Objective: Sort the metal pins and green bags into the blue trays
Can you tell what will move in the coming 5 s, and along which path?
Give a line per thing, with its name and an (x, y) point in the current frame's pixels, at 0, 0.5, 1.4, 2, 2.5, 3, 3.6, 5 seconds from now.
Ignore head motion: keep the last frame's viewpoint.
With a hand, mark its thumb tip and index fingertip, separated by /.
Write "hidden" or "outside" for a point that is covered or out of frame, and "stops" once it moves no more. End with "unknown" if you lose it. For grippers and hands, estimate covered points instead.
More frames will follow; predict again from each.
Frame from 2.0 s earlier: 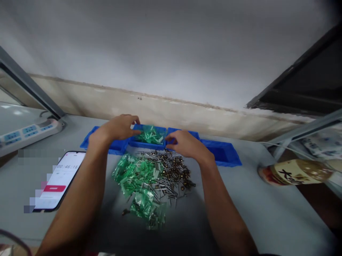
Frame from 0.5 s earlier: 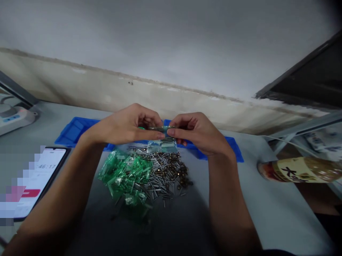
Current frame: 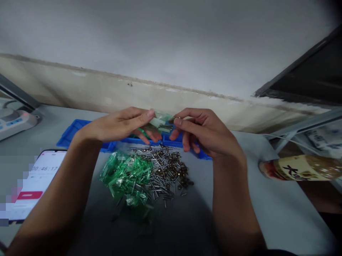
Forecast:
small green plastic bag of pins: (162, 123) (157, 126) (150, 131) (148, 130) (148, 130) hidden hidden hidden
small green plastic bag of pins: (140, 169) (140, 169) (140, 169) (137, 165) (140, 167) (151, 127) (165, 115) (138, 128)
left hand: (160, 118)/(158, 135) (152, 135)/(160, 120) (145, 128)/(149, 125) (144, 121)/(148, 120) (141, 119)/(146, 118) (140, 123)/(147, 124) (159, 113)/(161, 116) (131, 132)/(133, 128)
right hand: (173, 120)/(169, 125) (168, 126)/(166, 132) (149, 154)/(145, 154) (147, 166)/(136, 158) (146, 161)/(143, 161) (164, 120)/(166, 121) (174, 107)/(176, 108) (153, 129)/(149, 123)

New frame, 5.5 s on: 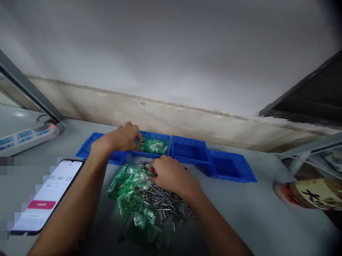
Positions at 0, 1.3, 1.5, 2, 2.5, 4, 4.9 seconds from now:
small green plastic bag of pins: (142, 178) (162, 138) (161, 134) (166, 132) (171, 124) (158, 143) (158, 144)
small green plastic bag of pins: (126, 178) (126, 178) (126, 178) (126, 178) (126, 178) (130, 173) (141, 158)
left hand: (137, 150)/(140, 146) (164, 135)/(161, 140) (169, 138)/(157, 143) (165, 120)/(165, 132) (164, 128)/(162, 121) (156, 146)/(156, 144) (154, 129)/(154, 132)
right hand: (155, 176)/(152, 174) (164, 145)/(167, 145) (165, 144)/(167, 146) (176, 135)/(174, 129) (182, 135)/(169, 139) (148, 172)/(139, 173) (147, 158)/(139, 162)

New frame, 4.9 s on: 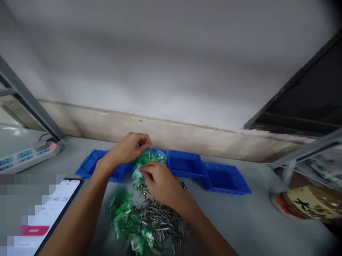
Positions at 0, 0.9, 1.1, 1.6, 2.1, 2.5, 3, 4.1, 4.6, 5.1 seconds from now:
small green plastic bag of pins: (139, 174) (170, 144) (171, 141) (160, 152) (156, 159) (155, 159) (151, 162) stops
small green plastic bag of pins: (125, 219) (125, 219) (125, 219) (125, 219) (125, 219) (125, 219) (122, 223) (164, 149) (164, 150) (165, 144)
left hand: (151, 145)/(151, 148) (162, 145)/(163, 143) (161, 142)/(161, 143) (156, 145)/(157, 141) (149, 161)/(151, 162) (145, 162)/(149, 166) (140, 150)/(144, 145) (163, 146)/(167, 149) (161, 148)/(159, 148) (161, 146)/(157, 145)
right hand: (145, 173)/(137, 178) (179, 144)/(173, 142) (178, 146)/(170, 143) (172, 155)/(162, 152) (164, 161)/(155, 158) (161, 165)/(153, 165) (123, 208)/(117, 205) (167, 153)/(164, 152) (178, 148)/(170, 144) (172, 147)/(169, 143)

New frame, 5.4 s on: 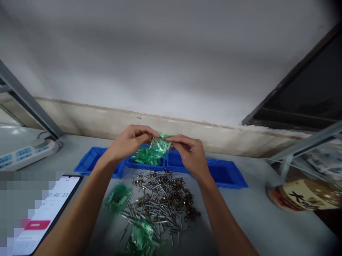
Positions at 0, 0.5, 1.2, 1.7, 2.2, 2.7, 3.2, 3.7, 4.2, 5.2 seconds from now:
small green plastic bag of pins: (160, 145) (151, 155) (153, 154) (149, 156) stops
small green plastic bag of pins: (118, 198) (118, 198) (118, 198) (113, 200) (117, 196) (119, 197) (156, 150) (170, 144) (169, 140) (163, 149)
left hand: (154, 137)/(158, 139) (145, 152)/(150, 151) (149, 156)/(150, 159) (145, 146)/(146, 145) (145, 145)/(145, 144) (144, 145)/(145, 144) (153, 139)/(158, 135) (166, 142)/(160, 142) (166, 141)/(160, 140) (160, 144)/(157, 146)
right hand: (173, 143)/(166, 140) (163, 157)/(154, 156) (159, 162)/(153, 161) (111, 210)/(116, 191) (120, 201)/(117, 186) (125, 198)/(117, 191) (160, 147)/(155, 144) (173, 135)/(171, 139) (168, 141)/(171, 146) (165, 146)/(163, 144)

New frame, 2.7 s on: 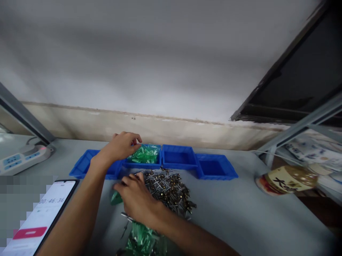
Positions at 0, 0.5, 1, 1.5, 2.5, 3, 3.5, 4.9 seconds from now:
small green plastic bag of pins: (118, 196) (150, 147) (164, 141) (163, 138) (157, 146) (148, 155) (151, 154) (146, 157)
small green plastic bag of pins: (141, 237) (141, 237) (141, 237) (141, 237) (141, 237) (141, 237) (141, 237) (161, 146)
left hand: (139, 144)/(141, 144) (148, 138)/(153, 133) (160, 140)/(155, 140) (160, 139)/(155, 139) (155, 142)/(152, 144) (146, 151)/(148, 153) (141, 156)/(148, 160) (159, 139)/(160, 148)
right hand: (124, 198)/(116, 191) (155, 145)/(150, 142) (167, 132)/(166, 137) (162, 139)/(166, 144) (160, 144)/(158, 142) (153, 154)/(150, 153) (153, 158)/(154, 162) (163, 148)/(162, 147)

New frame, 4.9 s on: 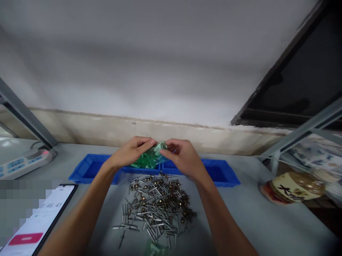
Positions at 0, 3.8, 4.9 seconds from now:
small green plastic bag of pins: (159, 149) (146, 160) (146, 160)
small green plastic bag of pins: (157, 249) hidden (158, 145)
left hand: (157, 143)/(158, 152) (137, 156)/(147, 150) (159, 144)/(159, 144)
right hand: (160, 151)/(160, 151) (136, 248)/(124, 247) (163, 146)/(163, 143)

